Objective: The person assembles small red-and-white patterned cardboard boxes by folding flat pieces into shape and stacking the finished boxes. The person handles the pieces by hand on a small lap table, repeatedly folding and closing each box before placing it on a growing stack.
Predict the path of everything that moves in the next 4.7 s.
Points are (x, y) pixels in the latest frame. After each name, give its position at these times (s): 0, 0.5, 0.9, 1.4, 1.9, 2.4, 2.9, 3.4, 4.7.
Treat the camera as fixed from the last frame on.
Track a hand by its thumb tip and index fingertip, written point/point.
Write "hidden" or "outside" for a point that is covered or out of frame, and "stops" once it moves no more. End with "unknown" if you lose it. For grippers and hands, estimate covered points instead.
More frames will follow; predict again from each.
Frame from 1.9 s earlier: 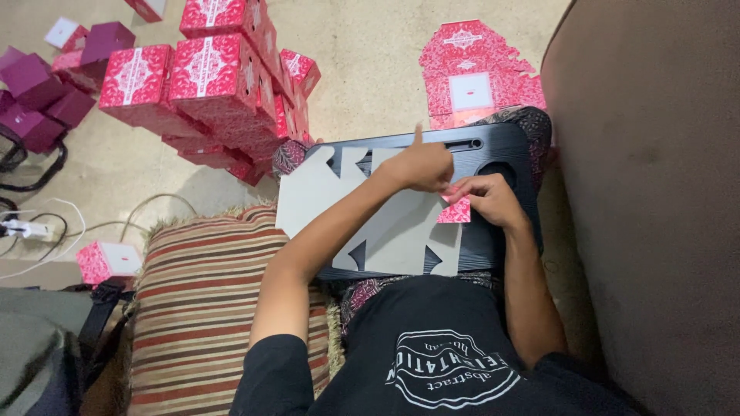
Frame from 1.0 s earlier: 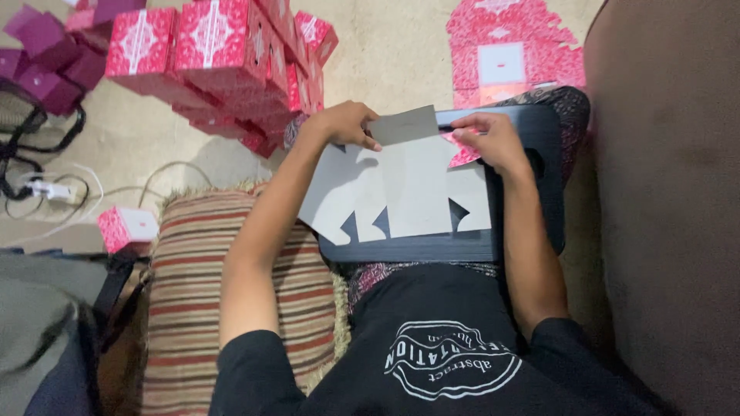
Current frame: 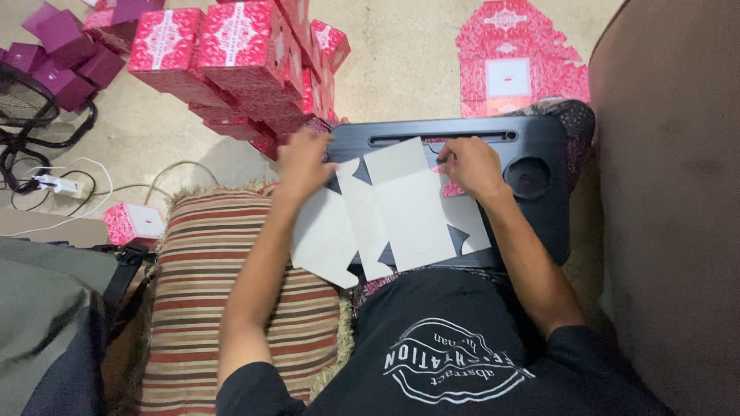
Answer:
red-and-white patterned cardboard box: (387, 211) (386, 216) (384, 226) (389, 228) (387, 223) (391, 224) (395, 222) (394, 217) (406, 213)
left hand: (335, 167)/(333, 140) (398, 172)/(383, 139) (386, 181)/(389, 174) (381, 220)/(389, 214) (369, 213)/(352, 153) (369, 219)/(372, 197) (340, 212)/(327, 161) (333, 250)/(334, 207) (352, 268)/(354, 209)
right hand: (445, 168)/(441, 160) (443, 174)/(448, 175) (448, 166)/(449, 164) (390, 212)/(378, 192) (389, 212)/(400, 181) (372, 217)/(374, 179) (360, 224)/(365, 188) (361, 212)/(375, 178) (368, 208)/(350, 185)

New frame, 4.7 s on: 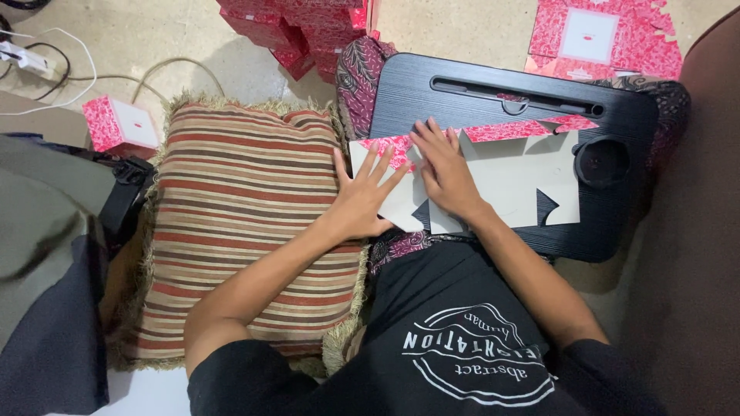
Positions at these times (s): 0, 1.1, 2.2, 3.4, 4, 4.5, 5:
red-and-white patterned cardboard box: (468, 179) (464, 177) (463, 175) (458, 177) (461, 160) (458, 160) (455, 156)
left hand: (390, 227)/(410, 163) (383, 185)/(400, 170) (425, 191)/(415, 144) (410, 191)/(413, 142) (453, 242)/(477, 244) (468, 225)/(480, 186) (466, 224)/(475, 185)
right hand: (422, 164)/(409, 134) (431, 253)/(415, 186) (442, 188)/(445, 160) (482, 234)/(473, 202) (488, 185)/(522, 154) (479, 182)/(498, 158) (510, 186)/(515, 165)

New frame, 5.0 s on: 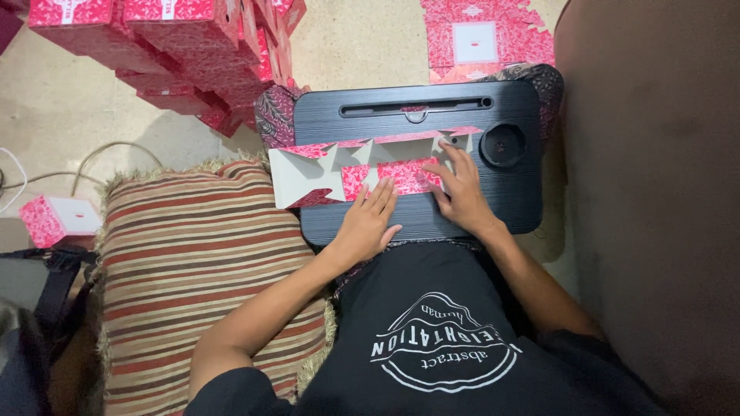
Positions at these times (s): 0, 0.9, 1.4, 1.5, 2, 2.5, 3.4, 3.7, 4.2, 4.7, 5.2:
red-and-white patterned cardboard box: (372, 170) (356, 175) (356, 175) (355, 175) (358, 183) (347, 187) (331, 216) (344, 210) (340, 215) (344, 217) (346, 217)
left hand: (401, 228)/(398, 191) (385, 216)/(380, 192) (397, 210)/(399, 189) (414, 209)/(421, 186) (433, 218)/(441, 178) (383, 193)/(384, 165) (389, 212)/(392, 194) (385, 220)/(393, 172) (388, 224)/(391, 178) (385, 218)/(398, 170) (392, 227)/(400, 170)
right hand: (426, 184)/(423, 165) (448, 215)/(443, 186) (429, 186)/(463, 146) (427, 188)/(465, 143) (447, 178)/(462, 144) (432, 183)/(441, 182) (385, 197)/(387, 188) (407, 175)/(412, 173) (400, 187)/(400, 184) (402, 187)/(417, 191) (397, 190)/(414, 188)

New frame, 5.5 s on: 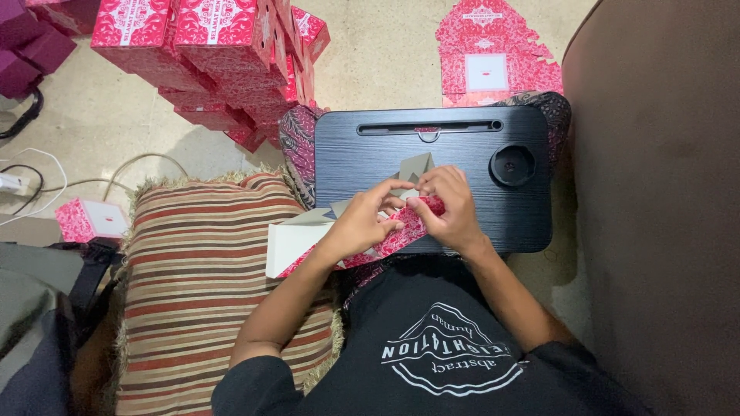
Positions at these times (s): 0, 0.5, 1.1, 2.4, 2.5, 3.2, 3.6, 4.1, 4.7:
red-and-white patterned cardboard box: (358, 222) (367, 221) (361, 220) (369, 214) (369, 214) (361, 224) (373, 209) (385, 167) (375, 167)
left hand: (403, 230)/(414, 185) (402, 227)/(409, 178) (403, 228)/(409, 180) (399, 223)/(403, 202) (402, 225)/(405, 207) (401, 228)/(409, 210) (391, 207)/(388, 194) (377, 182)/(346, 135) (403, 206)/(399, 176)
right hand: (408, 196)/(423, 199) (422, 183)/(439, 190) (408, 201)/(421, 201) (417, 193)/(433, 194) (411, 199)/(423, 196) (404, 223)/(412, 215) (425, 198)/(433, 206) (447, 175)/(449, 191) (422, 204)/(431, 214)

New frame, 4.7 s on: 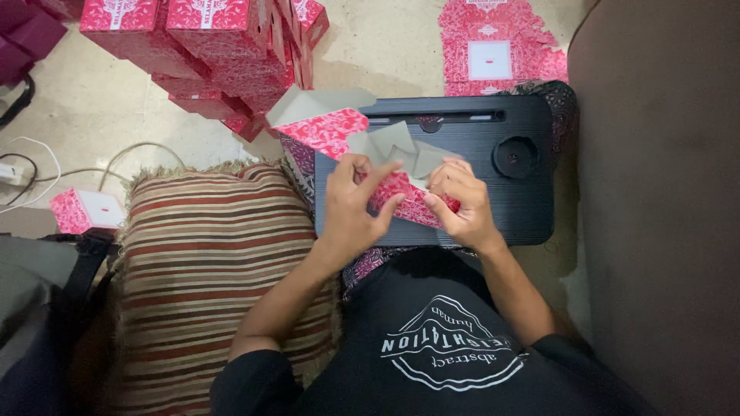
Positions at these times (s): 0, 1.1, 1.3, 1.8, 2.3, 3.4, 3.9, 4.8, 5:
red-and-white patterned cardboard box: (376, 156) (386, 144) (384, 148) (408, 155) (412, 153) (432, 148) (447, 146) (445, 139) (449, 139)
left hand: (404, 196)/(400, 165) (361, 161)/(375, 156) (366, 164)/(358, 160) (400, 237)/(389, 196) (399, 225)/(397, 185) (380, 174)/(382, 174) (395, 181)/(402, 169) (372, 174)/(374, 166) (377, 168)/(376, 164)
right hand: (423, 195)/(432, 205) (393, 218)/(387, 207) (394, 194)/(388, 186) (396, 184)/(398, 166) (404, 185)/(392, 169) (436, 167)/(432, 168) (416, 178)/(412, 168) (436, 167)/(429, 161) (443, 163)/(436, 155)

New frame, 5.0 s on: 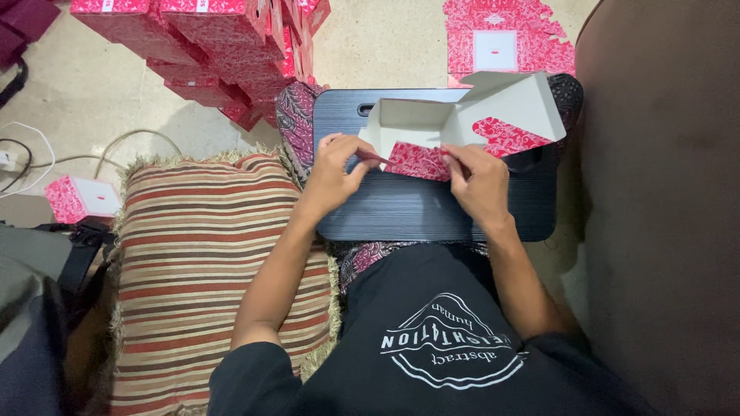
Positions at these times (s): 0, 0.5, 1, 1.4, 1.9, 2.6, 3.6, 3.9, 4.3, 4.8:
red-and-white patterned cardboard box: (453, 133) (448, 135) (447, 131) (417, 132) (403, 169) (405, 183) (421, 211) (422, 211) (421, 213) (419, 207)
left hand: (379, 162)/(378, 157) (389, 159)/(394, 152) (400, 174)/(413, 172) (433, 214)/(439, 204) (373, 153)/(339, 111) (358, 155)/(365, 119) (397, 207)/(399, 218) (414, 196)/(415, 185) (401, 191)/(417, 190) (387, 171)/(390, 150)
right hand: (446, 157)/(439, 150) (427, 171)/(423, 174) (425, 171)/(422, 174) (426, 174)/(440, 175) (425, 182)/(433, 185) (443, 184)/(453, 187) (425, 205)/(423, 192) (422, 199)/(419, 193) (438, 192)/(417, 187) (451, 205)/(442, 149)

